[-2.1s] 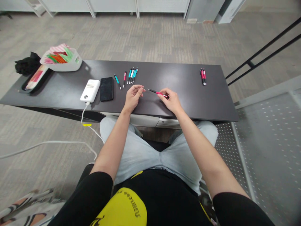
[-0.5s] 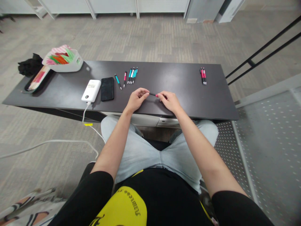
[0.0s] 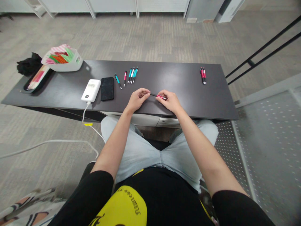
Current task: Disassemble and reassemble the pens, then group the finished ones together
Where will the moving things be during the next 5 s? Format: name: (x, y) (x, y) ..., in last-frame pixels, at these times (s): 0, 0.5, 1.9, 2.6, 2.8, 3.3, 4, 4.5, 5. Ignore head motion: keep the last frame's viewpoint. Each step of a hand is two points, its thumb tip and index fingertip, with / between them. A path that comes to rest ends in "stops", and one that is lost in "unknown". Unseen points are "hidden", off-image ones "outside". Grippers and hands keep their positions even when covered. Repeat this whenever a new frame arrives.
pink pen with black grip: (159, 96) (158, 96) (157, 96) (158, 97) (158, 96) (162, 93) (168, 95) (169, 95) (210, 77)
left hand: (153, 94)/(148, 94) (152, 91)/(148, 98) (150, 93)/(147, 99) (151, 96)/(149, 98) (151, 95)/(149, 98) (158, 101)/(153, 100) (151, 91)/(147, 97) (151, 96)/(148, 98) (151, 95)/(144, 101)
right hand: (153, 98)/(157, 98) (153, 97)/(157, 99) (155, 97)/(156, 99) (153, 97)/(155, 100) (153, 97)/(157, 98) (161, 86)/(166, 88) (168, 81)/(169, 80) (167, 79)/(171, 80) (206, 65)/(209, 68)

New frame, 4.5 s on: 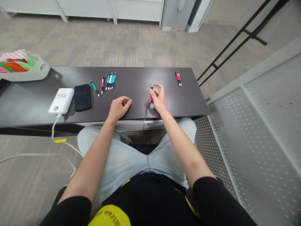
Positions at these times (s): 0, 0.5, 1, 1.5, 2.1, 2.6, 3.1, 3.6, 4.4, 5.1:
pink pen with black grip: (150, 99) (185, 79) (182, 79) stops
teal pen barrel: (95, 87) (95, 87) (95, 87) (95, 87) (95, 87) (95, 87) (95, 87) (97, 91) (101, 97) (132, 99)
left hand: (132, 100)/(129, 103) (131, 100)/(125, 106) (132, 100)/(127, 106) (132, 101)/(127, 106) (132, 100)/(128, 105) (131, 100)/(128, 105) (108, 89)/(110, 86) (99, 86)/(97, 80) (101, 93)/(100, 88) (132, 91)/(127, 89)
right hand: (145, 83)/(150, 84) (180, 68)/(183, 71) (180, 74)/(181, 76) (180, 80)/(180, 81) (180, 80)/(180, 81) (183, 80)/(184, 80) (174, 89)/(176, 89) (172, 90)/(175, 89) (171, 90)/(173, 90) (151, 96)/(155, 100)

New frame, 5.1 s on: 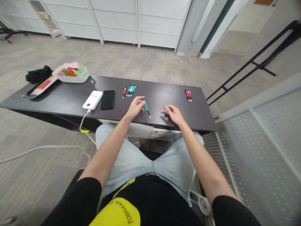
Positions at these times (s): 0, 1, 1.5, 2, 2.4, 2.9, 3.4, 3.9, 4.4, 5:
teal pen barrel: (146, 107) (165, 108) (154, 109) (156, 109) (156, 109) (157, 110) (157, 109) (160, 108) stops
left hand: (147, 101)/(144, 98) (156, 107)/(151, 109) (150, 100)/(146, 104) (151, 99)/(150, 104) (151, 100)/(149, 105) (150, 103)/(146, 110) (147, 102)/(145, 108) (146, 102)/(144, 103) (147, 107)/(148, 107) (144, 107)/(144, 105)
right hand: (163, 107)/(166, 111) (155, 107)/(159, 108) (150, 109)/(153, 113) (152, 109)/(155, 113) (153, 108)/(155, 112) (153, 110)/(153, 112) (154, 110)/(153, 110) (155, 108)/(155, 108) (157, 106)/(159, 108) (156, 106)/(158, 109)

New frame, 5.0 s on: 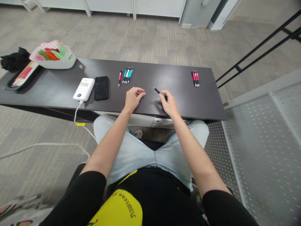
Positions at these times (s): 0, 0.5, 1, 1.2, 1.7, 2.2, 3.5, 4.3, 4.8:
teal pen barrel: (162, 95) (161, 95) (160, 96) (158, 95) (156, 96) (159, 98) (156, 99) (164, 95) (165, 95)
black pen grip section: hidden hidden hidden hidden hidden hidden (150, 99) (141, 88) (146, 98)
left hand: (144, 94)/(143, 93) (143, 96)/(147, 95) (143, 95)/(144, 88) (154, 94)/(150, 89) (155, 89)/(155, 92) (157, 89)/(150, 94) (152, 90)/(140, 102) (143, 85)/(136, 91) (148, 101)/(147, 99)
right hand: (157, 93)/(159, 96) (155, 94)/(158, 97) (155, 94)/(157, 97) (156, 94)/(155, 99) (154, 95)/(154, 102) (152, 97)/(155, 99) (153, 98)/(151, 99) (159, 91)/(158, 95) (159, 92)/(158, 95)

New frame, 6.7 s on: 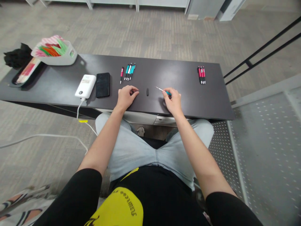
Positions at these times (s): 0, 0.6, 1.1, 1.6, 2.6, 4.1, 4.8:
thin white ink refill: (159, 89) (156, 92) (158, 89) (158, 90) (155, 94) (150, 91) (150, 92)
left hand: (136, 93)/(138, 92) (146, 94)/(147, 87) (144, 90)/(144, 89) (150, 93)/(148, 94) (152, 94)/(151, 96) (147, 92)/(143, 99) (135, 85)/(133, 92)
right hand: (162, 90)/(161, 94) (158, 92)/(158, 96) (161, 90)/(160, 95) (160, 91)/(160, 95) (157, 94)/(157, 96) (164, 90)/(163, 90) (160, 93)/(159, 93)

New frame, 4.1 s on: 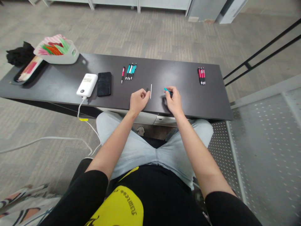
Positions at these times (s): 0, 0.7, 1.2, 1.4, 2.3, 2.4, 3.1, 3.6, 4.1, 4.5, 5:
teal pen barrel: (167, 90) (163, 92) (158, 85) (158, 84) (161, 93) (160, 93) (160, 93) (158, 93) (159, 92) (163, 88) (161, 88)
small white pen clicker piece: hidden hidden (154, 91) (154, 91) (154, 91) (154, 91) (154, 91) (154, 91) (155, 87) stops
left hand: (148, 92)/(143, 98) (136, 85)/(134, 92) (137, 86)/(134, 93) (137, 86)/(135, 92) (138, 86)/(134, 92) (137, 86)/(134, 92) (137, 87)/(134, 93) (138, 89)/(137, 88) (152, 91)/(153, 92) (151, 87)/(153, 87) (154, 88)/(157, 87)
right hand: (164, 90)/(163, 90) (160, 93)/(159, 93) (155, 89)/(154, 90) (154, 86)/(155, 87) (161, 95)/(162, 94) (160, 94)/(160, 94) (162, 95)/(160, 94) (162, 94)/(157, 90) (161, 95)/(159, 94) (162, 89)/(162, 89) (160, 90)/(161, 90)

